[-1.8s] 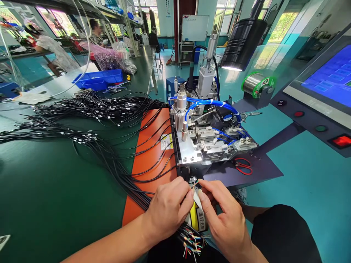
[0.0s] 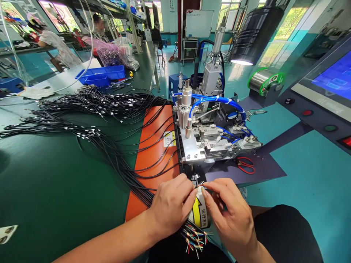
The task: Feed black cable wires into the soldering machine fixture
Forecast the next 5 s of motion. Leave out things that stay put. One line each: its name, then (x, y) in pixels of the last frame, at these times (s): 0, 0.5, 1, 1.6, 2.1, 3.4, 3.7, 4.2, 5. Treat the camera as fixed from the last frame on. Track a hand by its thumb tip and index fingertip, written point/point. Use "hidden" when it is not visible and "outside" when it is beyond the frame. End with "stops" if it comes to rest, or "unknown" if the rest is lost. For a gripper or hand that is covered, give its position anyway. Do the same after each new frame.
left hand: (195, 189)/(191, 199) (194, 189)/(191, 198) (195, 194)/(193, 201) (194, 190)/(194, 195) (194, 190)/(194, 196) (194, 188)/(199, 189) (193, 189)/(199, 190) (194, 190)/(198, 194) (194, 190)/(197, 193)
right hand: (209, 193)/(203, 189) (207, 191)/(205, 190) (203, 188)/(202, 197) (203, 189)/(197, 188) (203, 188)/(198, 190) (206, 179)/(205, 188) (207, 178)/(206, 186) (204, 185)/(200, 188) (207, 181)/(206, 189)

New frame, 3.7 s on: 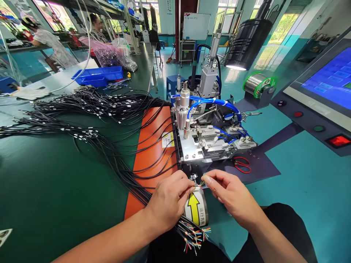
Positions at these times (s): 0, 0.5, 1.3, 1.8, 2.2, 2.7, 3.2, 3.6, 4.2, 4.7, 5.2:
black cable with colored wire ends: (197, 185) (196, 185) (197, 186) (197, 186) (197, 184) (192, 175) stops
left hand: (192, 188)/(197, 189) (192, 189)/(196, 193) (192, 189)/(195, 192) (192, 189)/(196, 193) (191, 188)/(197, 189) (182, 181)/(192, 178) (181, 179)/(190, 177) (182, 179)/(190, 176) (182, 180)/(190, 178) stops
right hand: (205, 177)/(204, 185) (202, 184)/(198, 187) (204, 180)/(204, 188) (202, 182)/(202, 187) (201, 178)/(203, 188) (199, 170)/(200, 180) (199, 170)/(199, 179) (198, 170)/(199, 179) (199, 170)/(198, 180) (200, 176)/(198, 185) (201, 174)/(200, 183)

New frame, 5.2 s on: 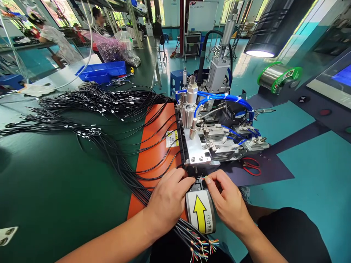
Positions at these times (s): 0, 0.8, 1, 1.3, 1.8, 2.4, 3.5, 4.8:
black cable with colored wire ends: (198, 180) (196, 180) (197, 179) (197, 180) (196, 179) (191, 166) hidden hidden
black cable with colored wire ends: hidden hidden hidden hidden hidden hidden (212, 204) (204, 186)
left hand: (188, 184)/(195, 183) (189, 185)/(196, 184) (190, 186)/(196, 184) (187, 186)/(196, 183) (184, 185)/(189, 184) (182, 207)/(189, 210) (201, 208)/(220, 201) (196, 189)/(196, 195)
right hand: (208, 178)/(207, 187) (205, 174)/(205, 181) (204, 172)/(204, 182) (204, 172)/(204, 182) (204, 171)/(206, 183) (218, 204)/(218, 214) (248, 198)/(222, 188) (219, 187)/(213, 186)

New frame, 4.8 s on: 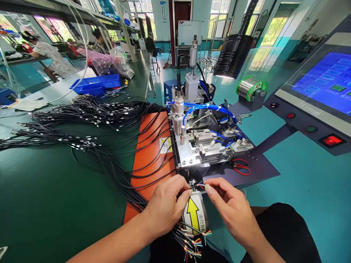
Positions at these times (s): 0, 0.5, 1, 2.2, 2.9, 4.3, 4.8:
right hand: (208, 187)/(204, 187) (205, 185)/(202, 189) (200, 183)/(201, 193) (205, 184)/(198, 185) (204, 191)/(198, 187) (206, 191)/(200, 189) (203, 181)/(202, 193)

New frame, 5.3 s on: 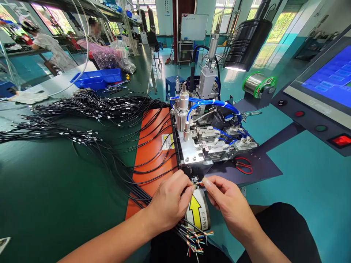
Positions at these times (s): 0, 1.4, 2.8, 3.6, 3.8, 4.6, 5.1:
left hand: (192, 187)/(192, 193) (184, 185)/(195, 182) (184, 186)/(195, 185) (187, 185)/(195, 185) (188, 186)/(195, 186) (187, 185)/(195, 186) (184, 186)/(192, 185)
right hand: (204, 179)/(202, 191) (200, 173)/(199, 182) (201, 173)/(199, 182) (201, 177)/(200, 186) (202, 177)/(202, 186) (203, 177)/(198, 177) (200, 174)/(200, 181)

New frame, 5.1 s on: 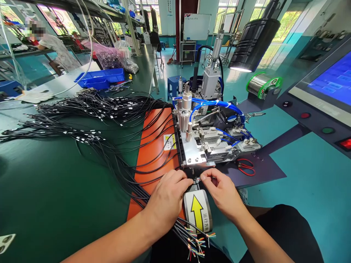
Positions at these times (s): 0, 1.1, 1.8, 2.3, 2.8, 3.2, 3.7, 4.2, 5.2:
black cable with colored wire ends: (195, 180) (190, 167) hidden hidden hidden hidden hidden hidden hidden
black cable with colored wire ends: hidden (195, 227) (204, 190) (201, 184) (198, 183) (198, 182) (199, 182) (200, 183) (195, 179)
left hand: (186, 187)/(194, 186) (180, 193)/(185, 182) (199, 195)/(203, 199) (196, 188)/(198, 188) (195, 188)/(190, 199) (194, 188)/(190, 199) (196, 189)/(191, 200) (195, 190)/(192, 199) (183, 187)/(195, 185)
right hand: (203, 175)/(202, 182) (206, 222)/(211, 237) (211, 195)/(208, 197) (213, 191)/(212, 179) (209, 193)/(206, 179) (209, 199)/(205, 182) (204, 187)/(202, 192) (207, 176)/(204, 184) (202, 174)/(201, 183)

